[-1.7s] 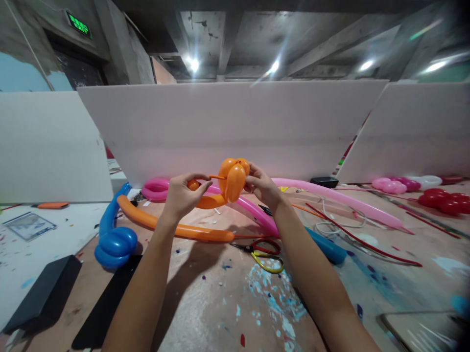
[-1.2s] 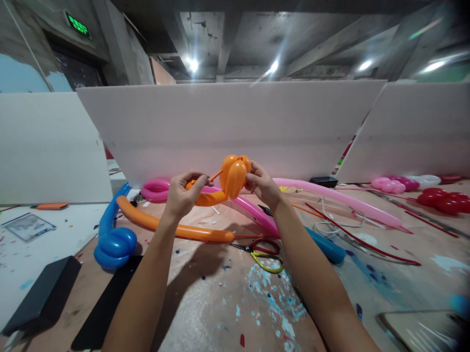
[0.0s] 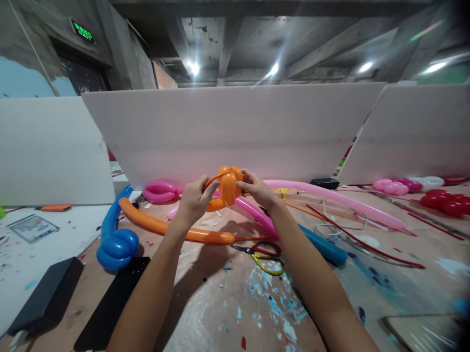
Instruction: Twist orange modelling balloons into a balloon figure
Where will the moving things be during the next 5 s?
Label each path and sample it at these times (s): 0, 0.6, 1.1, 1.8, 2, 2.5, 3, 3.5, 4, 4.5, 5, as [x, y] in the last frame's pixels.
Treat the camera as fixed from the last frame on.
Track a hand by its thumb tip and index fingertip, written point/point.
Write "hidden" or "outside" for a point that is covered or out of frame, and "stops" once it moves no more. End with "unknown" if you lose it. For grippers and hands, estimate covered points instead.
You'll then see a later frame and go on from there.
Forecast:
twisted orange modelling balloon: [229, 185] [231, 183] [233, 180] [232, 182] [232, 181] [230, 183] [227, 177] [224, 174] [219, 179] stops
left hand: [218, 181]/[212, 194] [219, 184]/[213, 195] [214, 185]/[217, 179] [212, 187]/[216, 179] [209, 186]/[216, 178] [218, 183]/[219, 182] [221, 186]/[223, 183] [218, 184]/[220, 180] [212, 190]/[215, 193] [215, 193]/[222, 187] [225, 195]/[221, 183]
right hand: [236, 183]/[233, 174] [239, 180]/[236, 173] [243, 180]/[240, 170] [241, 182]/[237, 170] [241, 181]/[237, 169] [238, 183]/[235, 171] [236, 178]/[237, 163] [238, 174]/[231, 175] [229, 186]/[223, 182] [228, 188]/[222, 191] [227, 189]/[223, 192]

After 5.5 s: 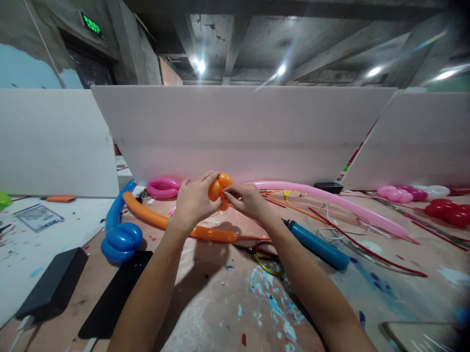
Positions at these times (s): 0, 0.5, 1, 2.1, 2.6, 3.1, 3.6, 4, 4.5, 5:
twisted orange modelling balloon: [221, 188] [211, 187] [214, 197] [214, 195] [225, 183] [227, 180] [224, 177] [223, 167] [221, 187] [201, 202]
left hand: [220, 196]/[221, 174] [205, 185]/[207, 170] [212, 188]/[213, 173] [213, 188]/[211, 183] [213, 182]/[212, 178] [214, 181]/[210, 173] [206, 178]/[207, 172] [206, 179]/[205, 167] [222, 190]/[221, 184] [190, 165]/[192, 168]
right hand: [225, 195]/[221, 196] [228, 187]/[227, 190] [234, 178]/[240, 185] [216, 190]/[223, 198] [219, 187]/[227, 192] [219, 191]/[219, 189] [220, 197]/[219, 200] [222, 191]/[223, 193] [232, 185]/[234, 169] [232, 195]/[230, 184]

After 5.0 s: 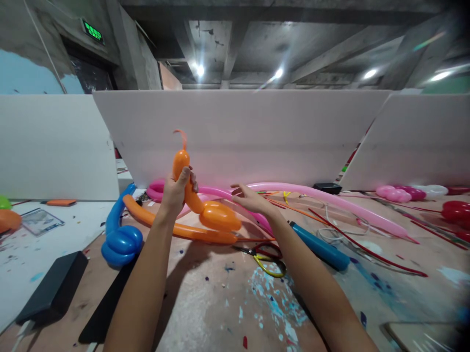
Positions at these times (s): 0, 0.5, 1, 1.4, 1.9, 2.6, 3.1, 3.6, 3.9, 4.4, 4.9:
twisted orange modelling balloon: [202, 203] [231, 189] [229, 187] [227, 189] [229, 196] [223, 193] [212, 200] [180, 181] [214, 191] [223, 192] [223, 191]
left hand: [191, 167]/[193, 170] [237, 199]/[236, 181] [229, 197]/[228, 184] [231, 196]/[230, 182] [224, 196]/[221, 205] [230, 195]/[230, 194] [229, 198]/[228, 185] [182, 155]/[191, 161] [180, 160]/[189, 165] [213, 173]/[218, 168] [210, 172]/[213, 167]
right hand: [232, 197]/[230, 186] [231, 182]/[230, 177] [239, 175]/[238, 173] [235, 176]/[242, 185] [228, 205]/[231, 196] [233, 186]/[235, 189] [229, 190]/[231, 186] [228, 197]/[227, 185] [240, 178]/[236, 168] [219, 200]/[227, 172] [218, 202]/[227, 171]

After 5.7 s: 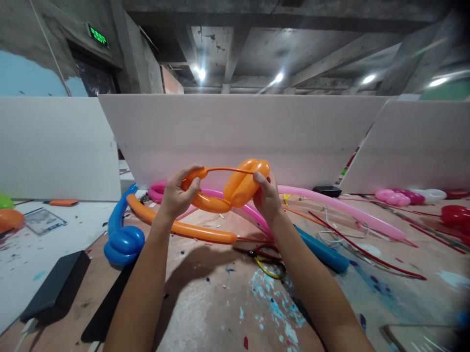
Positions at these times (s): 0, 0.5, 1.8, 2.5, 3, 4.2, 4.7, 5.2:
twisted orange modelling balloon: [232, 190] [233, 188] [229, 195] [224, 191] [223, 197] [220, 204] [218, 198] [224, 194]
left hand: [199, 178]/[201, 168] [198, 178]/[198, 171] [221, 186]/[223, 177] [229, 198]/[220, 179] [221, 198]/[218, 188] [220, 202]/[221, 185] [220, 199]/[217, 186] [216, 200]/[224, 183]
right hand: [256, 172]/[253, 167] [256, 172]/[254, 168] [233, 186]/[245, 166] [229, 191]/[227, 177] [229, 194]/[225, 192] [224, 203]/[220, 191] [225, 201]/[223, 189] [226, 200]/[227, 192]

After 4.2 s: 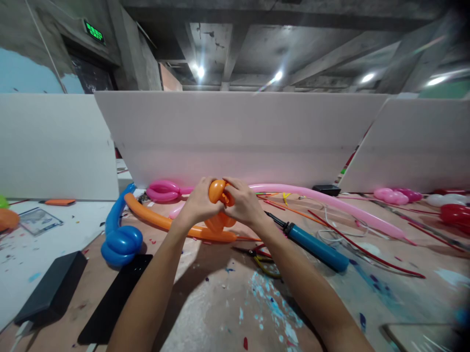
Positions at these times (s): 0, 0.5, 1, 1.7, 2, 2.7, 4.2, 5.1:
twisted orange modelling balloon: [220, 203] [218, 197] [224, 194] [219, 191] [223, 195] [209, 182] [206, 174] [210, 164]
left hand: [220, 201]/[221, 184] [219, 198]/[217, 185] [216, 199]/[224, 182] [202, 193]/[215, 175] [212, 199]/[219, 172] [214, 187]/[218, 177] [205, 174]/[203, 167] [213, 182]/[216, 171]
right hand: [223, 202]/[219, 190] [224, 200]/[222, 188] [226, 199]/[226, 191] [234, 196]/[234, 195] [236, 187]/[238, 186] [223, 205]/[224, 204] [221, 203]/[217, 201] [225, 195]/[222, 196]

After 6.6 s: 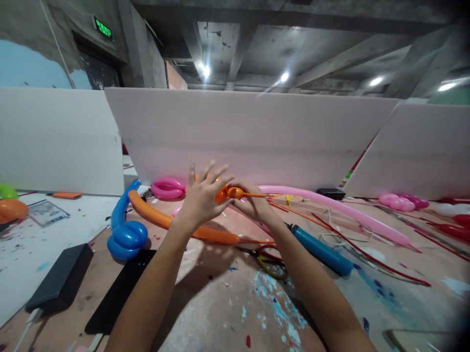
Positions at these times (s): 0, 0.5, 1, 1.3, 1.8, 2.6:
twisted orange modelling balloon: [224, 192] [225, 198] [227, 202] [227, 216] [226, 217] [228, 221]
left hand: [236, 203]/[235, 179] [231, 203]/[232, 200] [230, 203]/[232, 199] [238, 202]/[234, 204] [236, 199]/[236, 206] [241, 202]/[239, 207]
right hand: [230, 199]/[228, 188] [229, 195]/[230, 194] [231, 196]/[231, 192] [233, 189]/[235, 193] [231, 193]/[236, 199] [237, 185]/[242, 198]

